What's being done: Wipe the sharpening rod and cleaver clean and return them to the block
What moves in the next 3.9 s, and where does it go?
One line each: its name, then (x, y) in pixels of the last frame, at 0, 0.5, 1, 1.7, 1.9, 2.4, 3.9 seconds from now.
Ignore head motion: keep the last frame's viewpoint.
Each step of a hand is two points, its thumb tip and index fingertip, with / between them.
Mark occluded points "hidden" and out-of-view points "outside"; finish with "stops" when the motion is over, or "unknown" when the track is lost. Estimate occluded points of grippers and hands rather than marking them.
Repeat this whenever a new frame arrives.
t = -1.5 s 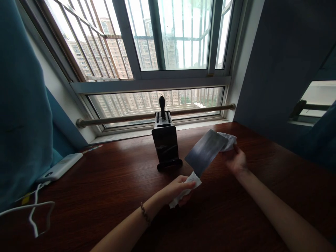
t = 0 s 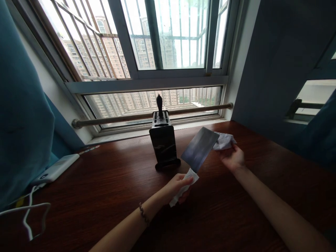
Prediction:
steel cleaver: (200, 150) (195, 152) (193, 149) (197, 155) (205, 145) (202, 157) (194, 148)
gray and black cleaning cloth: (224, 141) (209, 147) (204, 152) (213, 147) (197, 158) (216, 141) (200, 153)
left hand: (193, 178)/(190, 185) (194, 177)/(190, 184) (194, 176)/(190, 183) (196, 181)/(193, 187) (198, 181)/(194, 188) (200, 186)/(194, 191) (194, 177)/(189, 184)
right hand: (230, 143)/(226, 137) (207, 159)/(202, 148) (204, 163)/(198, 155) (213, 158)/(207, 148) (198, 173)/(189, 162) (216, 148)/(213, 138) (202, 166)/(193, 156)

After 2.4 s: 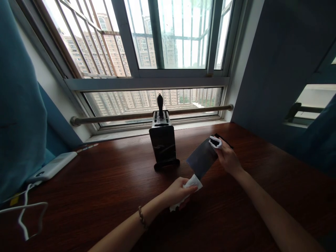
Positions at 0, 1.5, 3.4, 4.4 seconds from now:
steel cleaver: (202, 158) (194, 148) (208, 168) (197, 174)
gray and black cleaning cloth: (216, 142) (200, 154) (220, 148) (212, 161)
white paper towel: (189, 188) (183, 185) (180, 173) (183, 173)
left hand: (199, 188)/(193, 192) (193, 177)/(188, 185) (175, 176)/(175, 173) (175, 174)/(176, 176)
right hand: (216, 149)/(213, 139) (201, 167)/(192, 157) (224, 145)/(217, 146) (206, 167)/(206, 165)

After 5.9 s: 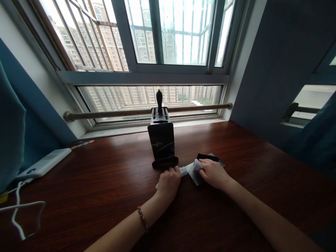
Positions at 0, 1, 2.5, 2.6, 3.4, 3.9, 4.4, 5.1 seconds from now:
steel cleaver: (198, 175) (204, 163) (202, 162) (202, 162) (201, 162) (198, 174) (200, 172) (209, 163)
gray and black cleaning cloth: (203, 162) (200, 171) hidden (226, 154) (225, 155) (201, 160) (208, 154) (192, 167)
right hand: (202, 169)/(198, 165) (202, 176)/(204, 179) unknown

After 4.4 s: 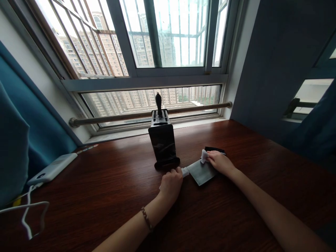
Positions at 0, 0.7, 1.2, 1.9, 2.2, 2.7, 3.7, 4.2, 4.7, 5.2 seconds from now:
steel cleaver: (202, 172) (209, 162) (204, 170) (205, 177) (204, 176) (210, 171) (203, 164) (201, 171) (199, 156) (202, 157)
gray and black cleaning cloth: (209, 153) (193, 166) (219, 149) (196, 161) (209, 155) (221, 150) (218, 148) (204, 156) (207, 161) (202, 189)
white paper towel: (184, 172) (183, 172) (184, 172) (184, 173) (186, 174) (185, 173) (186, 192) (184, 192) (183, 191) (181, 193)
left hand: (175, 174)/(177, 176) (175, 173)/(176, 175) (175, 173)/(177, 176) (176, 174)/(177, 175) (177, 174)/(178, 176) (176, 175)/(178, 175) (196, 193)/(195, 190) (196, 199)/(192, 192) (191, 198)/(191, 190) (192, 197)/(192, 190)
right hand: (208, 158)/(205, 156) (196, 173)/(188, 168) (219, 150)/(219, 153) (195, 169)/(190, 167) (204, 160)/(203, 163) (221, 149)/(221, 154) (217, 149)/(212, 146) (197, 166)/(191, 162) (197, 168)/(199, 169) (194, 175)/(198, 178)

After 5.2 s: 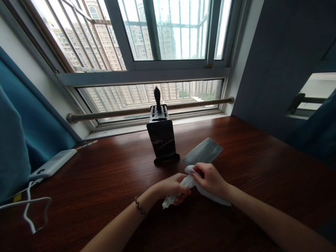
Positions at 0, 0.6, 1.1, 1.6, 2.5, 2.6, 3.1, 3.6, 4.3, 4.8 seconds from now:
steel cleaver: (203, 153) (198, 157) (199, 158) (203, 161) (202, 153) (200, 153) (197, 153) (200, 152) (200, 163) (204, 161)
gray and black cleaning cloth: (202, 185) (217, 167) (214, 158) (215, 143) (192, 167) (192, 168) (198, 166) (192, 164) (203, 152) (222, 153)
left hand: (192, 194)/(192, 186) (193, 194)/(190, 186) (191, 195)/(191, 187) (191, 200)/(194, 192) (192, 194)/(190, 187) (192, 193)/(190, 186) (190, 187)/(186, 182) (191, 192)/(189, 185) (189, 200)/(193, 192) (190, 201)/(194, 193)
right hand: (194, 171)/(198, 175) (211, 151)/(213, 154) (211, 150)/(212, 149) (214, 146)/(215, 146) (196, 170)/(197, 170) (195, 172)/(195, 173) (204, 168)/(203, 169) (199, 166)/(198, 165) (205, 155)/(207, 156) (219, 143)/(222, 144)

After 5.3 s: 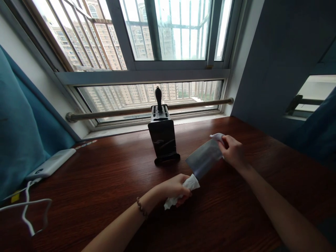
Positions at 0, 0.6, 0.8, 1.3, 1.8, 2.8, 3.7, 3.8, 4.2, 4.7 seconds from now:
steel cleaver: (204, 158) (199, 164) (202, 162) (203, 156) (199, 163) (206, 155) (203, 160) (198, 160) (202, 153) (199, 158)
gray and black cleaning cloth: (218, 139) (209, 157) (220, 156) (191, 166) (208, 158) (192, 164) (221, 148) (210, 153) (193, 164) (212, 154)
right hand: (219, 143)/(220, 143) (207, 153)/(208, 154) (218, 145)/(219, 147) (196, 169)/(196, 169) (206, 154)/(209, 156) (196, 166)/(196, 165) (219, 143)/(220, 143) (209, 152)/(210, 152) (198, 167)/(197, 167) (211, 150)/(213, 151)

